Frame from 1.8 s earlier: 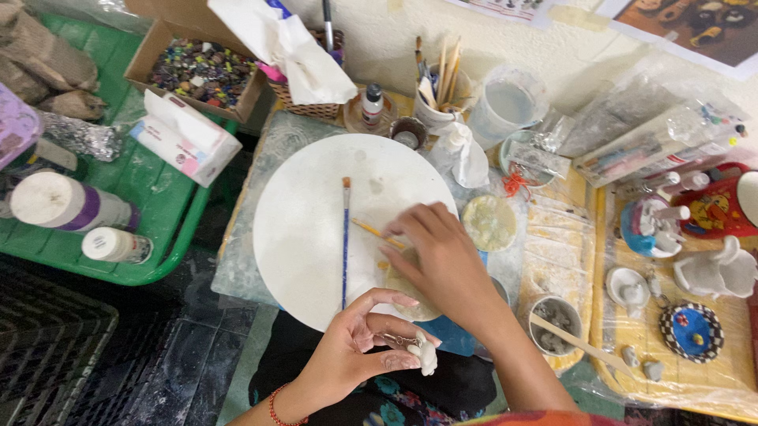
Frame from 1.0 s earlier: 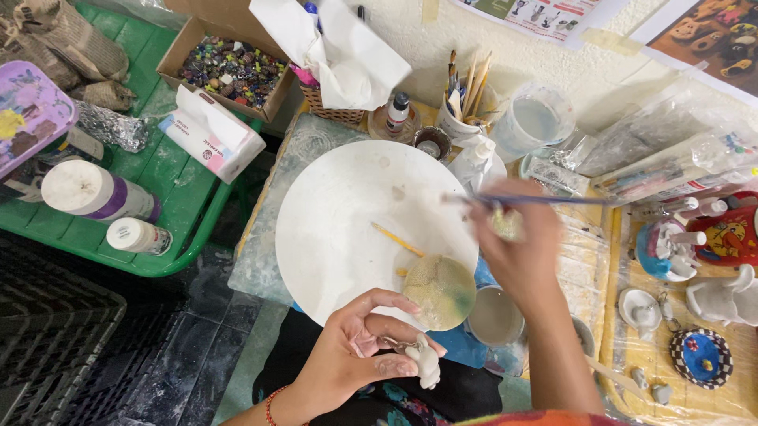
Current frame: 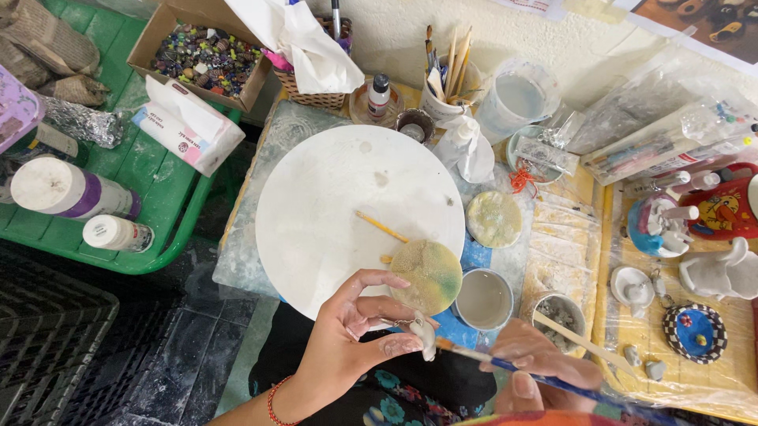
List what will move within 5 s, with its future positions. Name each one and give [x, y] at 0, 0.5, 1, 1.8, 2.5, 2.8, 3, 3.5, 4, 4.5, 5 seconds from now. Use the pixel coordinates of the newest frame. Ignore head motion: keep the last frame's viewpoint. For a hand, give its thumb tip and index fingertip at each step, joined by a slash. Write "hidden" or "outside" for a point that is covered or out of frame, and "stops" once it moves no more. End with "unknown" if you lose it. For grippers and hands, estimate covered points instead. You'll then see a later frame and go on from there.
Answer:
blue-handled paintbrush: [551, 381] [537, 388] [524, 394] [552, 388] [581, 394] [582, 402] [576, 385] [561, 365] [515, 365] [521, 377] [522, 379]
small clay figurine: [425, 337] [426, 338] [428, 335] [431, 341] [439, 349] [440, 350] [441, 356] [440, 335] [447, 332] [448, 349] [447, 352]
left hand: [415, 345]/[404, 283] [416, 344]/[405, 286] [419, 344]/[408, 284] [417, 346]/[415, 293] [425, 349]/[435, 300] [423, 347]/[435, 301] [425, 354]/[439, 305] [423, 340]/[421, 292] [435, 347]/[418, 290] [433, 366]/[407, 316] [429, 369]/[406, 323]
right hand: [521, 374]/[522, 359] [562, 397]/[523, 375] [524, 406]/[508, 381] [535, 387]/[543, 375] [544, 376]/[552, 373] [556, 389]/[562, 386] [549, 377]/[547, 378] [558, 404]/[537, 381] [450, 347]/[502, 357] [457, 360]/[501, 376] [456, 358]/[498, 377]

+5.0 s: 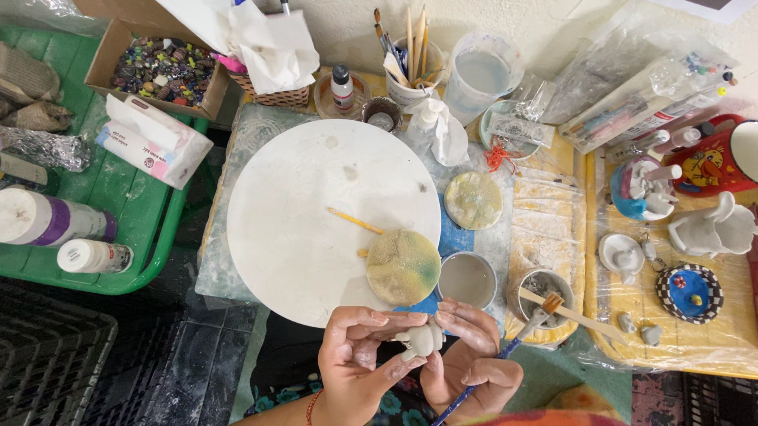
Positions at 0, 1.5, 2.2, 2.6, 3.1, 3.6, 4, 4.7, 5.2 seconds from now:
blue-handled paintbrush: [497, 360] [510, 336] [499, 350] [502, 353] [502, 354] [503, 354] [503, 355] [509, 356] [527, 348]
left hand: [406, 359]/[380, 316] [409, 345]/[382, 307] [410, 353]/[385, 317] [410, 351]/[385, 318] [410, 350]/[386, 318] [411, 351]/[387, 322] [411, 352]/[390, 325] [411, 355]/[390, 323] [404, 338]/[395, 297]
right hand: [432, 345]/[476, 360] [482, 372]/[476, 365] [436, 349]/[467, 333] [435, 348]/[471, 335] [434, 349]/[472, 334] [432, 348]/[471, 335] [433, 351]/[472, 337] [435, 360]/[477, 341] [492, 380]/[489, 378]

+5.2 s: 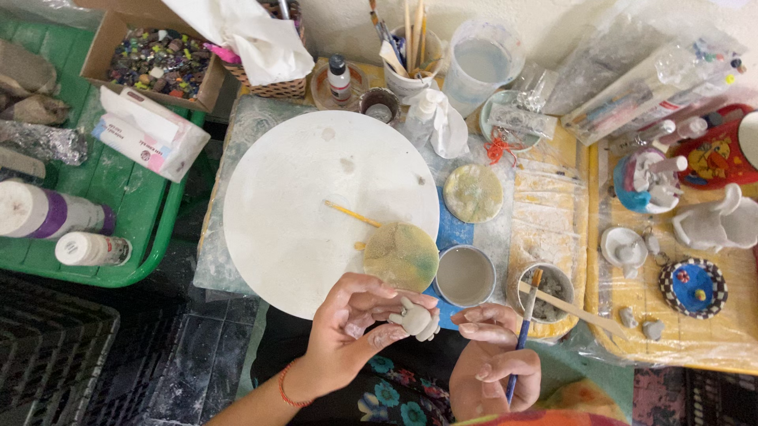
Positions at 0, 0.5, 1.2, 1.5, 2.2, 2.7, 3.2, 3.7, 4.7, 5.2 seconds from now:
blue-handled paintbrush: [522, 338] [504, 335] [585, 351] [593, 323] [594, 346] [592, 344] [594, 344] [596, 345] [628, 361] [598, 331]
small clay figurine: [418, 319] [401, 303] [465, 299] [526, 299] [532, 321] [531, 323] [532, 323] [532, 327] [527, 314] [527, 314]
flat wooden modeling tool: [573, 309] [573, 309] [570, 301] [578, 298] [605, 283] [605, 283] [605, 283] [605, 283] [605, 283] [590, 288]
left hand: [399, 328]/[389, 287] [384, 311]/[379, 271] [449, 313]/[436, 277] [510, 319]/[496, 273] [512, 334]/[497, 295] [512, 335]/[497, 298] [511, 336]/[496, 299] [508, 342]/[494, 307] [508, 323]/[501, 291] [506, 324]/[503, 283]
right hand: [487, 371]/[484, 369] [469, 344]/[471, 344] [567, 301]/[573, 297] [564, 296]/[575, 295] [542, 326]/[559, 303] [543, 330]/[556, 306] [544, 328]/[556, 308] [542, 327]/[555, 312] [596, 337]/[591, 338] [560, 298]/[574, 297]

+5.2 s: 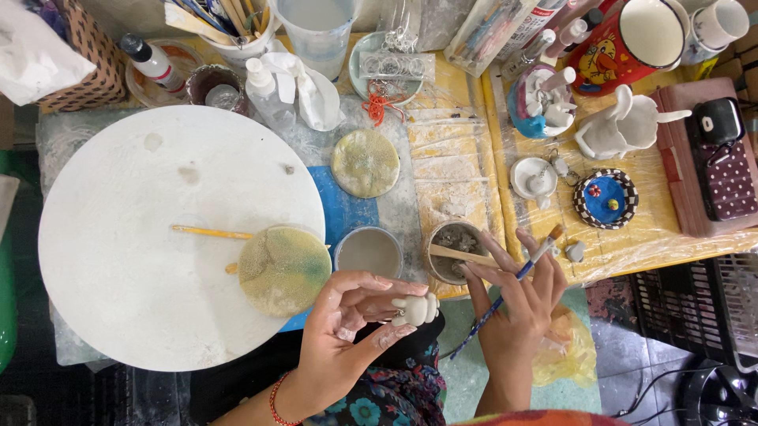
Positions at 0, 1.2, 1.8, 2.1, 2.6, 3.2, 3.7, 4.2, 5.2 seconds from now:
blue-handled paintbrush: [503, 296] [522, 344] [516, 335] [544, 329] [494, 343] [496, 337] [518, 384] [479, 399] [486, 402]
small clay figurine: [417, 310] [427, 338] [431, 336] [429, 334] [431, 335] [438, 343] [425, 334] stops
flat wooden modeling tool: [480, 259] [480, 275] stops
left hand: [399, 326]/[384, 283] [417, 358]/[406, 312] [422, 354]/[407, 310] [419, 349]/[409, 304] [425, 347]/[426, 320] [434, 356]/[433, 321] [422, 345]/[414, 319] [418, 342]/[415, 318] [413, 344]/[414, 318]
right hand: [464, 268]/[474, 266] [446, 363]/[463, 346] [461, 329]/[472, 327] [529, 336]/[509, 330] [434, 366]/[461, 311] [451, 354]/[450, 319] [514, 404]/[515, 382] [469, 390]/[464, 371] [478, 391]/[478, 375]

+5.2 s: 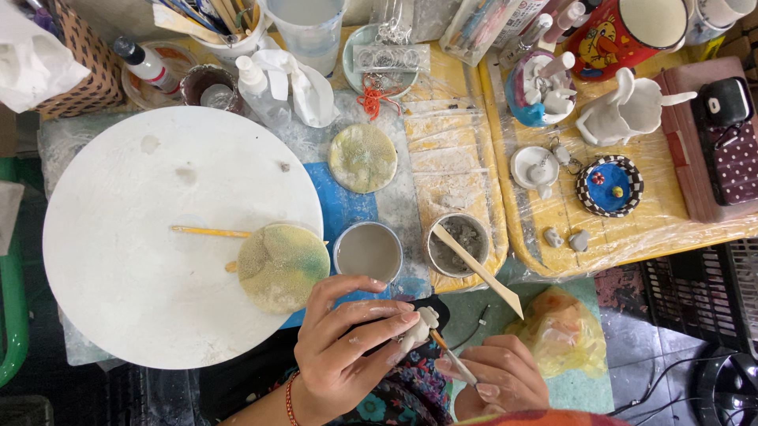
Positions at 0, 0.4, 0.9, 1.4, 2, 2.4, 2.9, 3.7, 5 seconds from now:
blue-handled paintbrush: [483, 394] [494, 394] [536, 365] [508, 341] [505, 339] [505, 339] [504, 339] [504, 339] [526, 297]
small clay figurine: [418, 328] [424, 329] [431, 335] [437, 345] [444, 344] [443, 344] [442, 343] [443, 344] [432, 350]
left hand: [407, 338]/[406, 312] [420, 337]/[421, 320] [425, 347]/[427, 324] [428, 356]/[436, 342] [422, 361]/[441, 345] [423, 362]/[441, 345] [422, 364]/[440, 348] [424, 365]/[441, 347] [416, 359]/[426, 344]
right hand: [475, 383]/[476, 367] [486, 387]/[489, 371] [524, 377]/[497, 363] [452, 359]/[493, 358] [453, 361]/[495, 363] [452, 354]/[493, 359] [451, 351]/[492, 359] [453, 357]/[493, 363] [488, 263]/[497, 262]

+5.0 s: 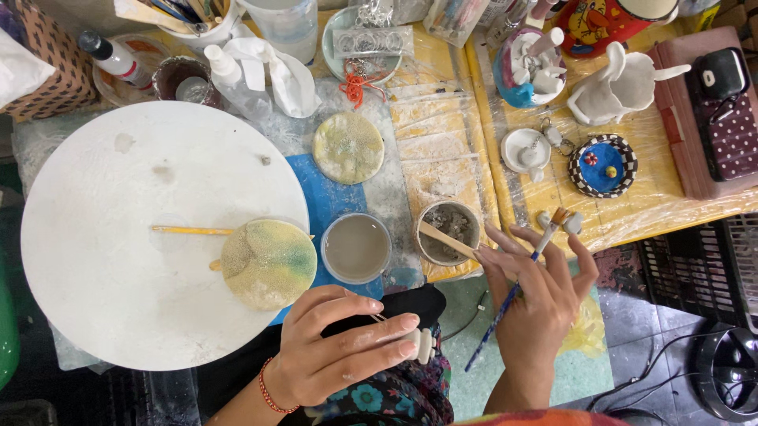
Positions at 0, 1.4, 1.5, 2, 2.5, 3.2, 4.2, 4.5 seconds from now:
blue-handled paintbrush: [516, 288] [491, 359] [484, 359] [477, 360] [512, 332] [471, 338] [468, 339] [478, 335]
small clay figurine: [419, 346] [417, 312] [418, 312] [415, 311] [421, 323] [421, 357] [422, 344] [418, 339]
left hand: [404, 356]/[412, 341] [401, 331]/[413, 306] [402, 332]/[413, 306] [408, 323]/[411, 298] [406, 343]/[415, 320] [394, 376]/[409, 363] [407, 353]/[417, 308] [408, 350]/[418, 321]
right hand: [478, 254]/[486, 252] [446, 334]/[442, 317] [438, 330]/[440, 310] [426, 336]/[432, 315] [474, 314]/[467, 297] [415, 383]/[427, 328] [415, 373]/[430, 327] [428, 369]/[440, 319]

